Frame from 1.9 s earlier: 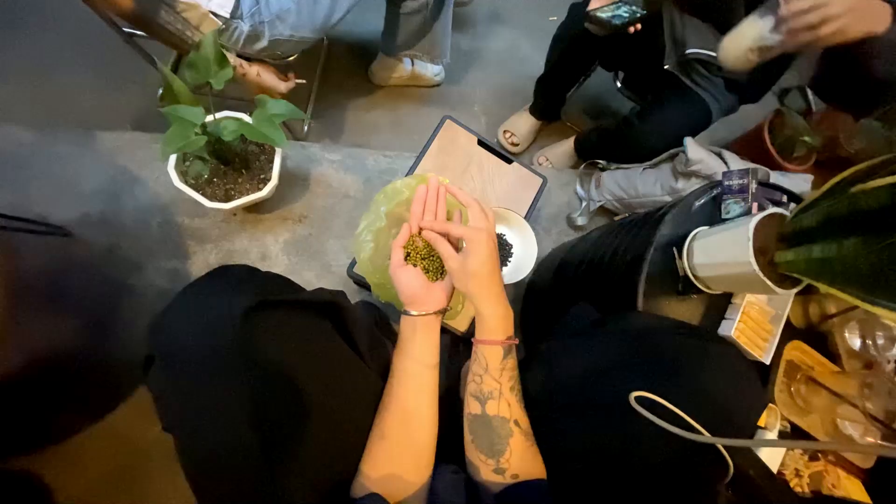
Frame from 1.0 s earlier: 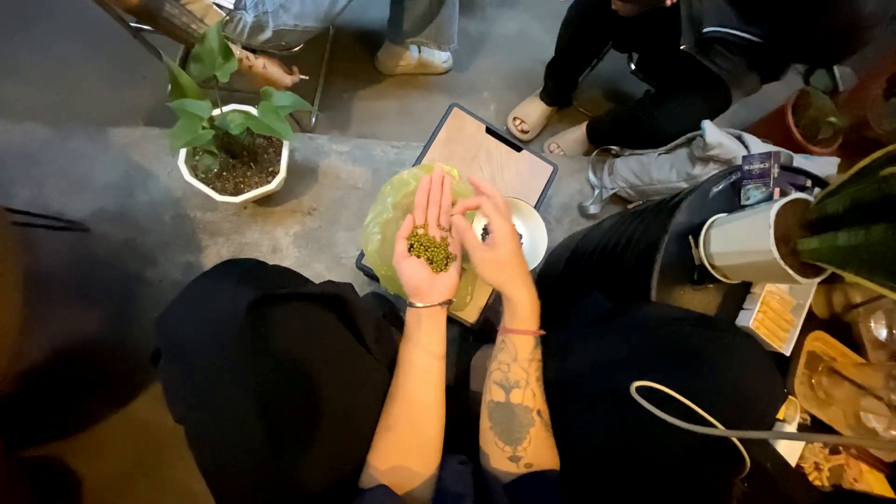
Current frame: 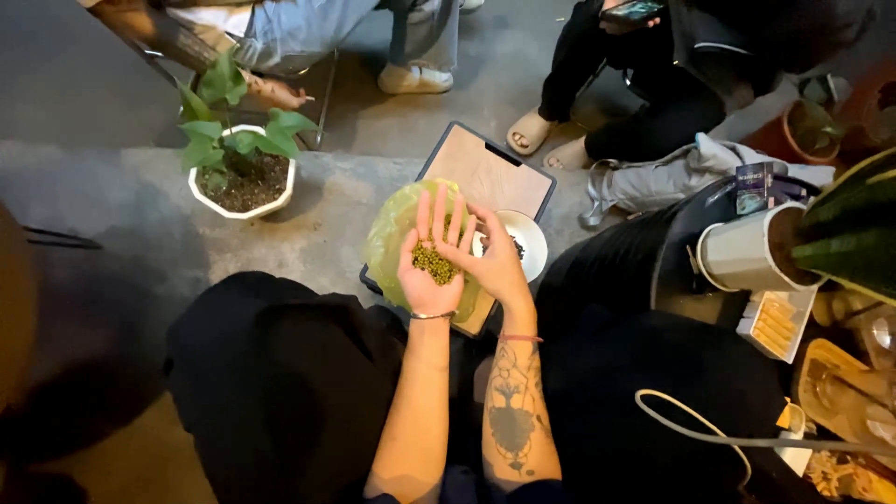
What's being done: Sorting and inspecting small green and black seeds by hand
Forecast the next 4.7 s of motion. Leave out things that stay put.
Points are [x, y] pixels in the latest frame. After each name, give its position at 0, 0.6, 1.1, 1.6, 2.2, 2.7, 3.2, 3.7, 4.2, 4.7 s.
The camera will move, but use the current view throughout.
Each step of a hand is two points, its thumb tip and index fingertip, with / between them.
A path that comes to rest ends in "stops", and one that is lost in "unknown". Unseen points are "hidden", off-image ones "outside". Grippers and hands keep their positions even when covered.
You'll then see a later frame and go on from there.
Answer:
right hand: [435, 251]/[470, 204] [432, 244]/[466, 204] [432, 245]/[464, 207] [437, 241]/[464, 207] [433, 242]/[452, 208] [438, 235]/[458, 204] [441, 234]/[461, 208] [458, 224]/[464, 206] [421, 249]/[418, 236] [471, 227]/[470, 221]

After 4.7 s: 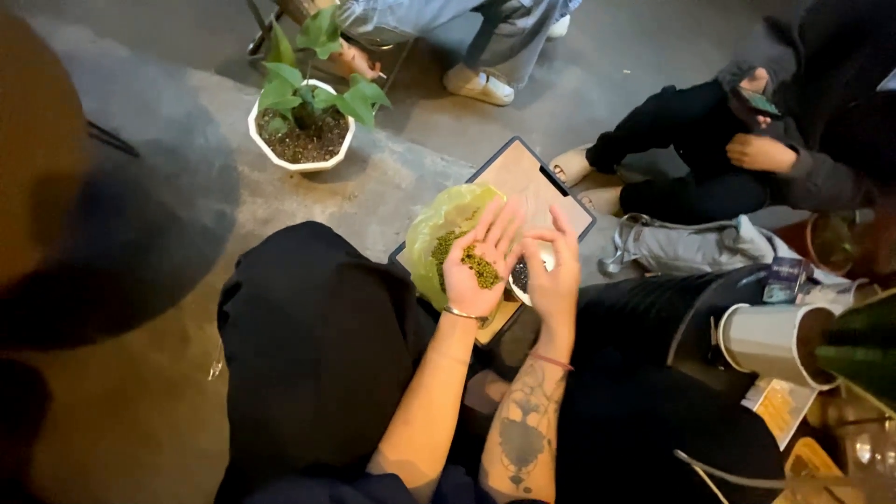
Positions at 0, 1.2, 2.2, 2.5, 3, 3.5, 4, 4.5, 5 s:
left hand: [476, 228]/[496, 197] [473, 233]/[495, 202] [471, 224]/[493, 196] [470, 228]/[493, 197] [474, 228]/[494, 200] [473, 230]/[494, 201] [467, 226]/[486, 192] [463, 220]/[478, 193] [474, 225]/[494, 200]
right hand: [526, 242]/[527, 235] [470, 259]/[467, 248] [522, 252]/[530, 241] [484, 255]/[483, 245] [466, 264]/[469, 249] [467, 262]/[468, 252] [548, 264]/[554, 257] [469, 263]/[471, 246] [455, 263]/[461, 251]

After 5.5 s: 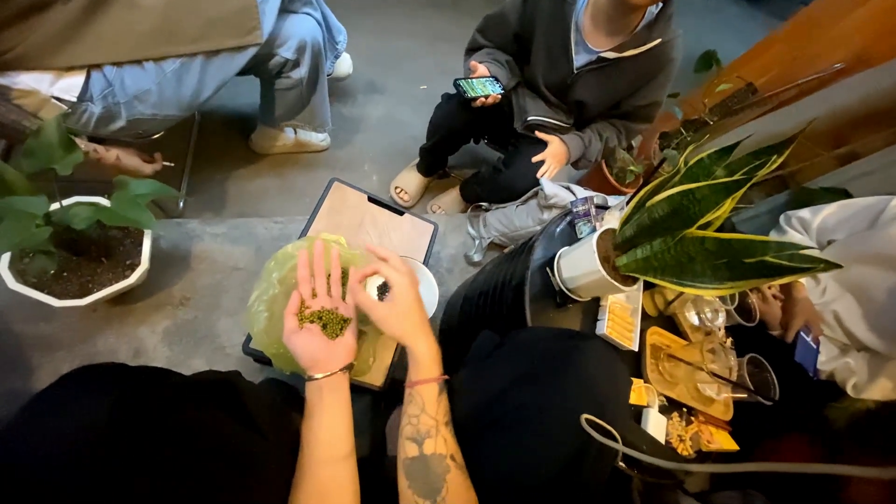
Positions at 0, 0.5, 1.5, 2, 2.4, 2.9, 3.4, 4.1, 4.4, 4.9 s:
left hand: [297, 290]/[301, 251] [299, 294]/[302, 256] [299, 292]/[311, 253] [304, 295]/[319, 251] [294, 296]/[312, 256] [277, 294]/[298, 254] [267, 298]/[305, 251] [269, 296]/[319, 249] [273, 295]/[319, 250] [275, 294]/[309, 251]
right hand: [351, 287]/[355, 283] [428, 258]/[429, 257] [372, 282]/[375, 275] [353, 291]/[357, 288] [350, 293]/[349, 289] [341, 301]/[344, 292] [333, 302]/[342, 295] [330, 306]/[345, 294] [339, 285]/[348, 287] [330, 291]/[342, 288]

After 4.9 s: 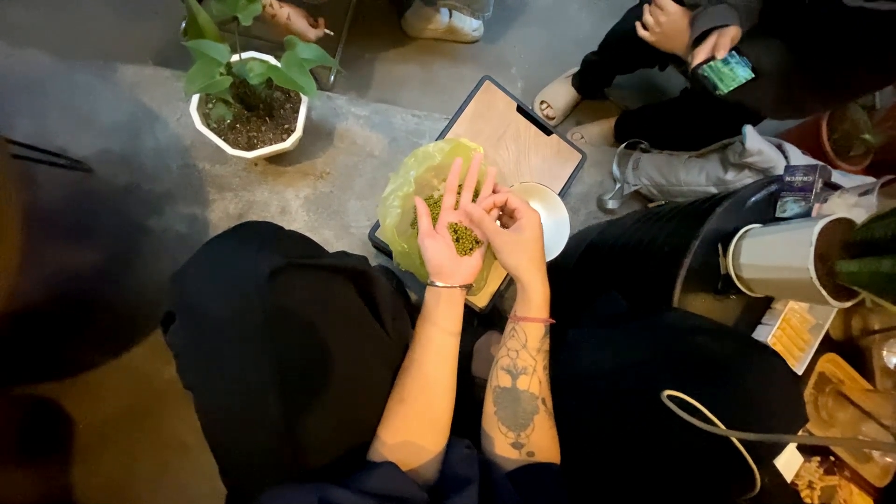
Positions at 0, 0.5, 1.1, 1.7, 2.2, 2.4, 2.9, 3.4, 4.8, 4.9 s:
right hand: [468, 206]/[480, 206] [456, 232]/[449, 216] [471, 213]/[468, 209] [543, 213]/[541, 201] [468, 227]/[462, 210] [559, 194]/[557, 184] [492, 221]/[492, 203] [467, 222]/[464, 206] [460, 227]/[456, 215] [458, 229]/[454, 216]

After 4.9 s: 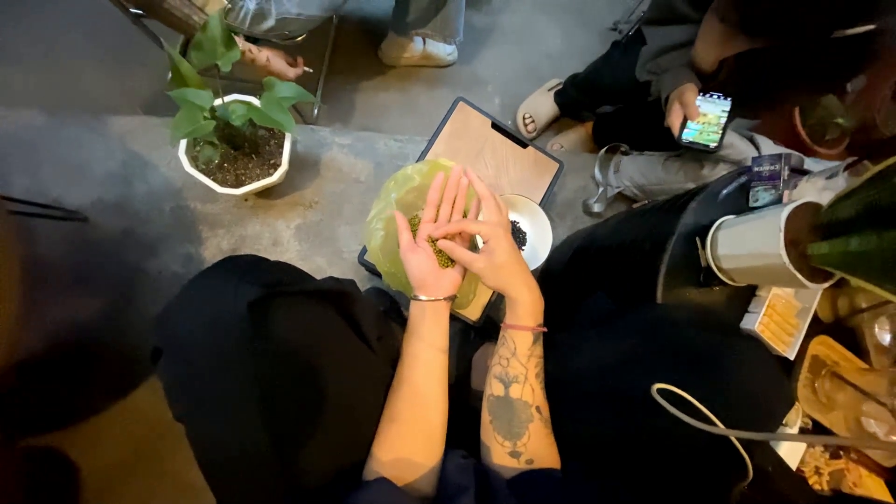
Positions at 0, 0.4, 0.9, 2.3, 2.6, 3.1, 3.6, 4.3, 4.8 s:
handful of small green seeds: [442, 253] [442, 253] [441, 248] [435, 244] [435, 245] [437, 245] [434, 246] [429, 245] [419, 243]
left hand: [392, 209]/[440, 173] [393, 211]/[439, 175] [406, 208]/[434, 174] [407, 206]/[425, 171] [408, 208]/[426, 174] [409, 210]/[422, 176] [406, 211]/[418, 176] [396, 209]/[413, 171] [389, 208]/[404, 170]
right hand: [436, 246]/[431, 233] [434, 245]/[430, 233] [469, 216]/[463, 211] [447, 264]/[448, 250] [447, 262]/[450, 254] [460, 241]/[462, 231] [539, 214]/[544, 208] [445, 247]/[446, 230] [434, 248]/[435, 235]

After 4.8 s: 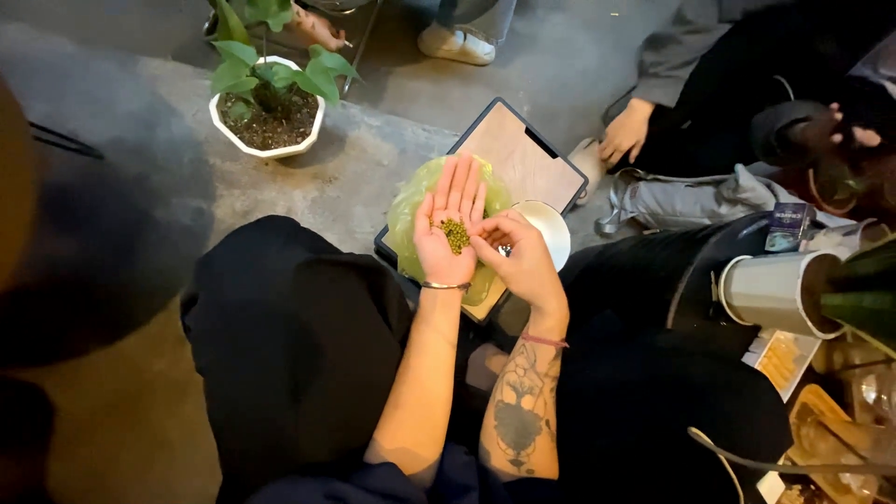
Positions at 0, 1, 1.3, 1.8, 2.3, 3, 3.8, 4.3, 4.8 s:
right hand: [470, 241]/[471, 229] [504, 215]/[506, 231] [460, 225]/[477, 243] [458, 229]/[477, 243] [460, 227]/[479, 242] [460, 229]/[475, 240] [460, 236]/[459, 226] [460, 237]/[457, 225] [469, 234]/[469, 222]

